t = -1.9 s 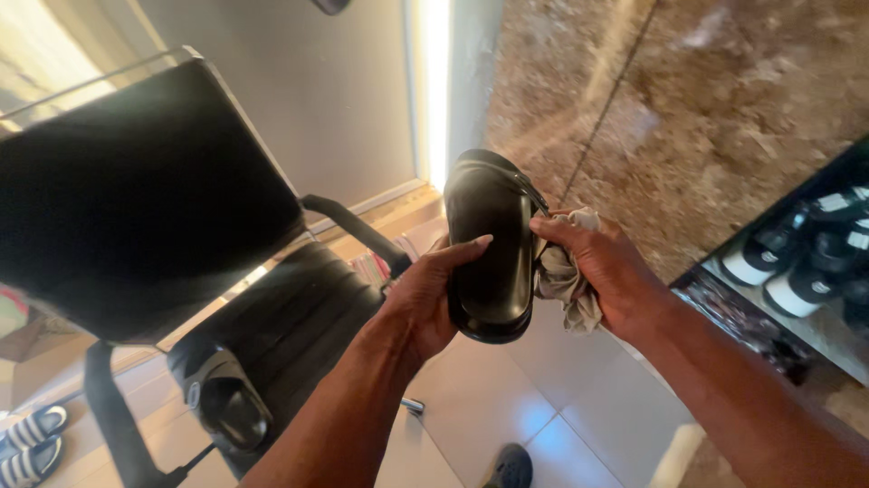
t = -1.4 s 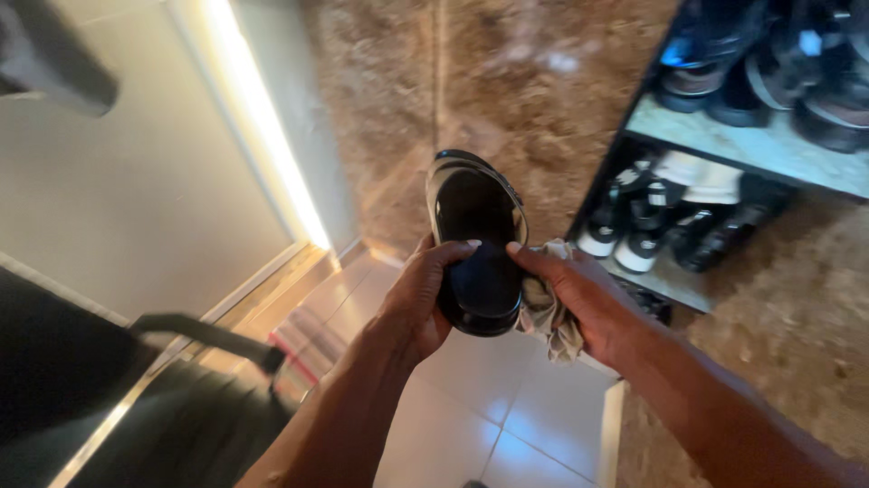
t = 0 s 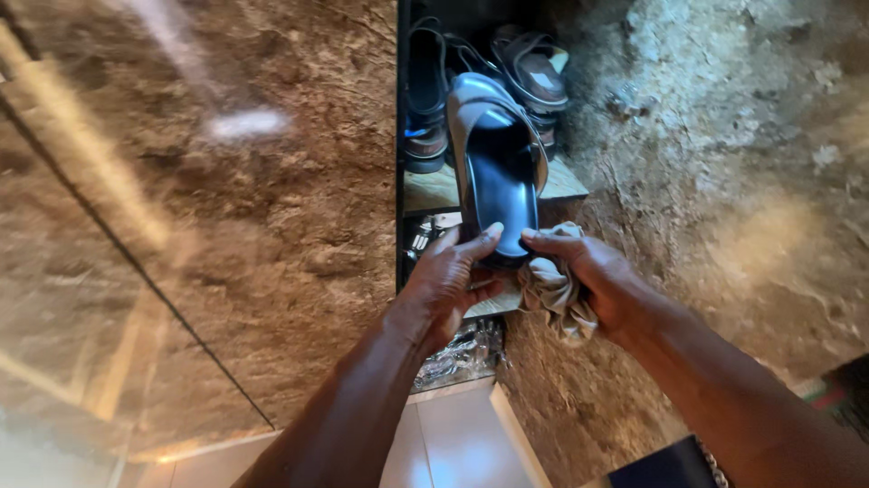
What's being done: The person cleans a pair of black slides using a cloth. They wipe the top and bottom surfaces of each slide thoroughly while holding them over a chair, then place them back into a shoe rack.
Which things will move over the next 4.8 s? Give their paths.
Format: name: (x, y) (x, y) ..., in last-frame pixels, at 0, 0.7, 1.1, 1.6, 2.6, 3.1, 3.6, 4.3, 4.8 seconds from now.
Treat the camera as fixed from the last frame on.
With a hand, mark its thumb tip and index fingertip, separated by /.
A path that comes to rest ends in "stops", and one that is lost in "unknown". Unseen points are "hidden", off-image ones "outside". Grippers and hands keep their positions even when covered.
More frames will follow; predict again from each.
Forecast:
black slide with grey straps: (497, 165) (530, 64) (505, 41) (496, 47) (491, 44) (482, 27) stops
grey cleaning cloth: (557, 291) (567, 158) (546, 100) (532, 101) (519, 103) (519, 132) (494, 194) (451, 275) (487, 413)
left hand: (497, 229)/(498, 229) (493, 107)/(511, 106) (482, 58)/(496, 73) (478, 51)/(488, 63) (470, 72)/(468, 77) (458, 83)/(458, 79) (425, 148)/(432, 146) (361, 249)/(360, 246) (386, 419)/(399, 412)
right hand: (522, 233)/(523, 254) (547, 113)/(549, 135) (525, 62)/(526, 79) (518, 65)/(516, 77) (501, 70)/(509, 85) (514, 88)/(509, 102) (491, 147)/(480, 161) (426, 217)/(416, 237) (435, 353)/(427, 375)

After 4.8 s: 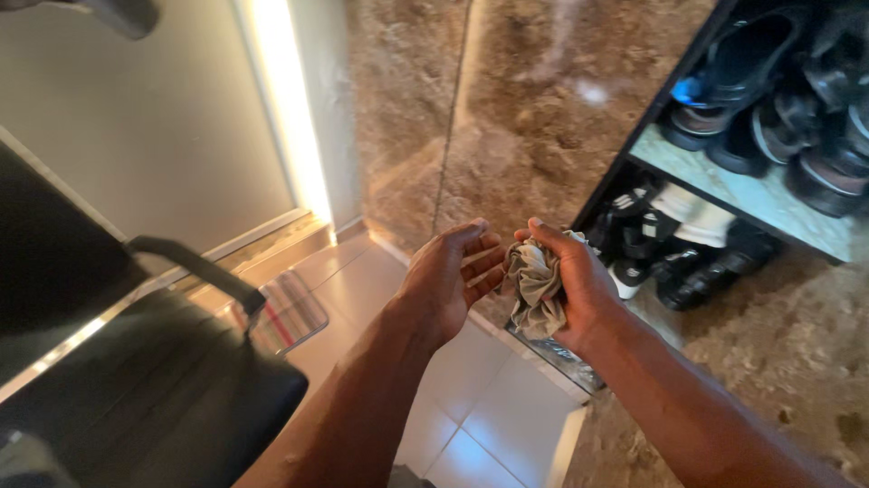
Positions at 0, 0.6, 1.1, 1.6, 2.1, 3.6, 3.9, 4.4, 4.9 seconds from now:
black slide with grey straps: hidden (79, 482) (79, 482) (79, 482) (79, 482) outside outside outside outside
grey cleaning cloth: (535, 287) (289, 380) outside outside outside outside outside outside outside
left hand: (478, 222)/(486, 234) (178, 359)/(219, 328) outside outside outside outside outside outside outside
right hand: (537, 218)/(520, 234) (257, 315)/(254, 332) outside outside outside outside outside outside outside

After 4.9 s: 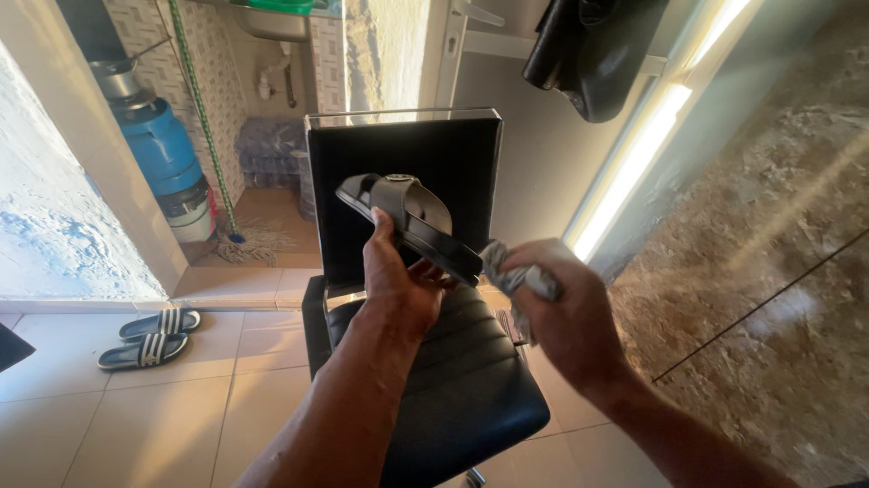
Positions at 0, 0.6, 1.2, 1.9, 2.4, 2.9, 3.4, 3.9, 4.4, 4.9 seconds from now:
black slide with grey straps: (409, 225) (444, 201) (476, 221) (497, 255) (496, 262) (492, 259) (508, 277) (517, 269) (516, 259) (505, 272)
grey cleaning cloth: (516, 278) (519, 278) (489, 236) (492, 201) (494, 183) (502, 171) (543, 179) (550, 168) (606, 217) (589, 203)
left hand: (375, 217)/(402, 232) (418, 204)/(471, 195) (437, 223)/(499, 225) (449, 246)/(504, 253) (449, 240)/(508, 255) (447, 239)/(504, 254) (464, 241)/(528, 277) (480, 229)/(536, 273) (470, 228)/(530, 265) (459, 246)/(519, 268)
right hand: (515, 276)/(505, 261) (521, 302)/(505, 273) (510, 269)/(499, 253) (500, 236)/(500, 227) (491, 223)/(483, 229) (505, 221)/(505, 226) (556, 200)/(558, 193) (562, 184)/(558, 168) (623, 187)/(632, 186) (597, 191)/(606, 171)

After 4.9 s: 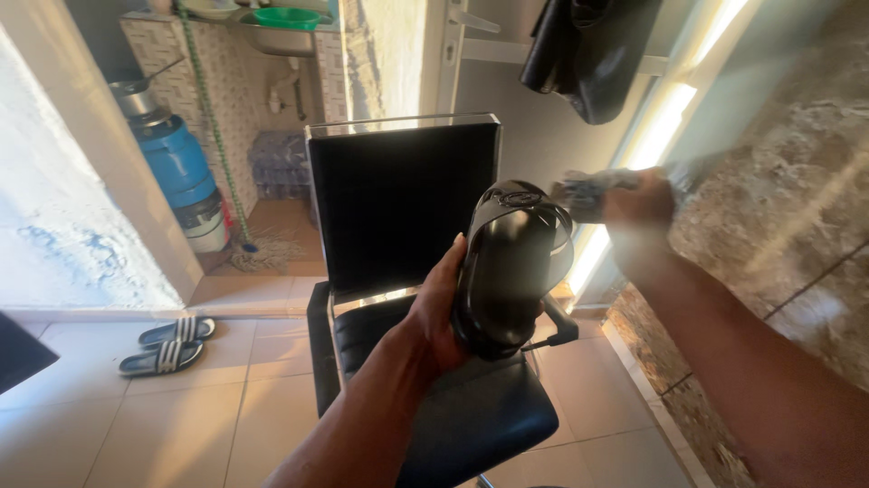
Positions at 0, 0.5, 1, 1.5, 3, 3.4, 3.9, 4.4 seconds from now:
black slide with grey straps: (508, 267) (475, 262) (492, 273) (504, 269) (527, 291) (539, 292) (529, 297) (528, 287)
grey cleaning cloth: (591, 195) (488, 244) (502, 251) hidden (546, 197) (565, 189) (563, 188) (575, 181)
left hand: (455, 240)/(517, 261) (432, 241)/(488, 250) (447, 242)/(508, 260) (456, 244)/(512, 263) (508, 247)/(535, 297) (520, 262)/(538, 308) (497, 277)/(517, 325) (484, 262)/(525, 311)
right hand: (599, 182)/(608, 162) (487, 277)/(485, 261) (498, 270)/(500, 289) (503, 243)/(518, 237) (540, 211)/(551, 170) (553, 198)/(558, 183) (560, 187)/(551, 190) (578, 178)/(566, 180)

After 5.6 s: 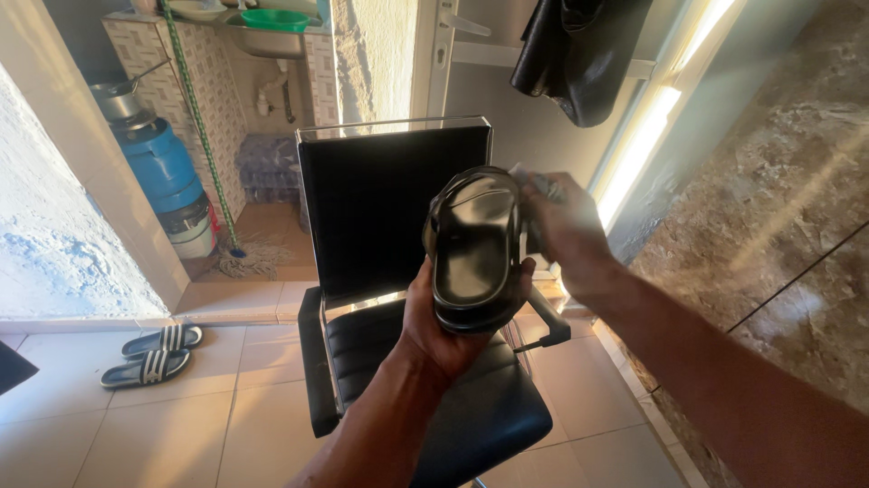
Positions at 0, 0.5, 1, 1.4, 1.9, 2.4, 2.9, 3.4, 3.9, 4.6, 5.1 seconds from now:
black slide with grey straps: (477, 248) (444, 257) (419, 245) (442, 239) (443, 253) (500, 279) (472, 286) (462, 270) (488, 275) (474, 271) (481, 288)
grey cleaning cloth: (539, 187) (502, 248) (459, 293) (451, 260) (466, 265) (476, 196) (460, 260) (518, 254) (503, 189) (525, 258) (517, 241)
left hand: (436, 251)/(498, 248) (401, 281)/(458, 262) (378, 243)/(442, 252) (409, 237)/(474, 239) (411, 241)/(466, 256) (470, 252)/(495, 277) (426, 254)/(481, 263) (417, 242)/(471, 261) (451, 243)/(484, 267) (424, 236)/(496, 258) (435, 249)/(481, 266)
right hand: (526, 181)/(522, 193) (495, 250)/(480, 250) (459, 303)/(446, 279) (445, 279)/(435, 254) (463, 284)/(454, 260) (482, 203)/(478, 184) (463, 272)/(455, 246) (522, 263)/(513, 244) (500, 196)/(495, 182) (526, 238)/(522, 256) (493, 241)/(480, 234)

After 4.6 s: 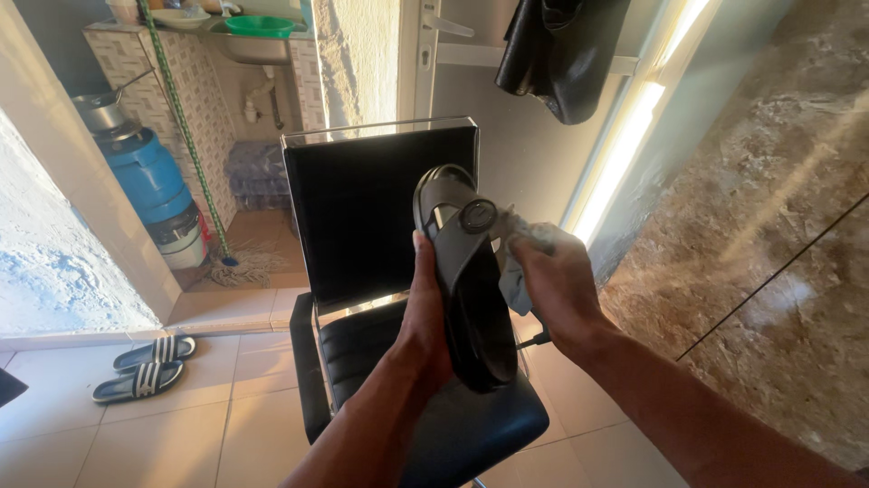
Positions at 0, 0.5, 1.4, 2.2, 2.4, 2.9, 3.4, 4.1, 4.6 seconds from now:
black slide with grey straps: (466, 274) (474, 291) (464, 280) (456, 280) (448, 288) (425, 266) (451, 276) (476, 277) (506, 315)
grey cleaning cloth: (516, 260) (507, 243) (463, 235) (504, 265) (487, 257) (449, 275) (457, 249) (490, 217) (546, 258)
left hand: (415, 240)/(488, 260) (426, 253)/(473, 269) (414, 235)/(494, 264) (406, 243)/(474, 266) (408, 246)/(470, 264) (368, 249)/(443, 254) (397, 251)/(473, 254) (421, 234)/(497, 253) (474, 251)/(522, 287)
right hand: (516, 240)/(513, 258) (484, 243)/(471, 237) (461, 245)/(451, 221) (505, 211)/(495, 214) (482, 206)/(477, 209) (450, 291)/(446, 258) (454, 268)/(467, 229) (522, 212)/(517, 210) (541, 226)/(533, 229)

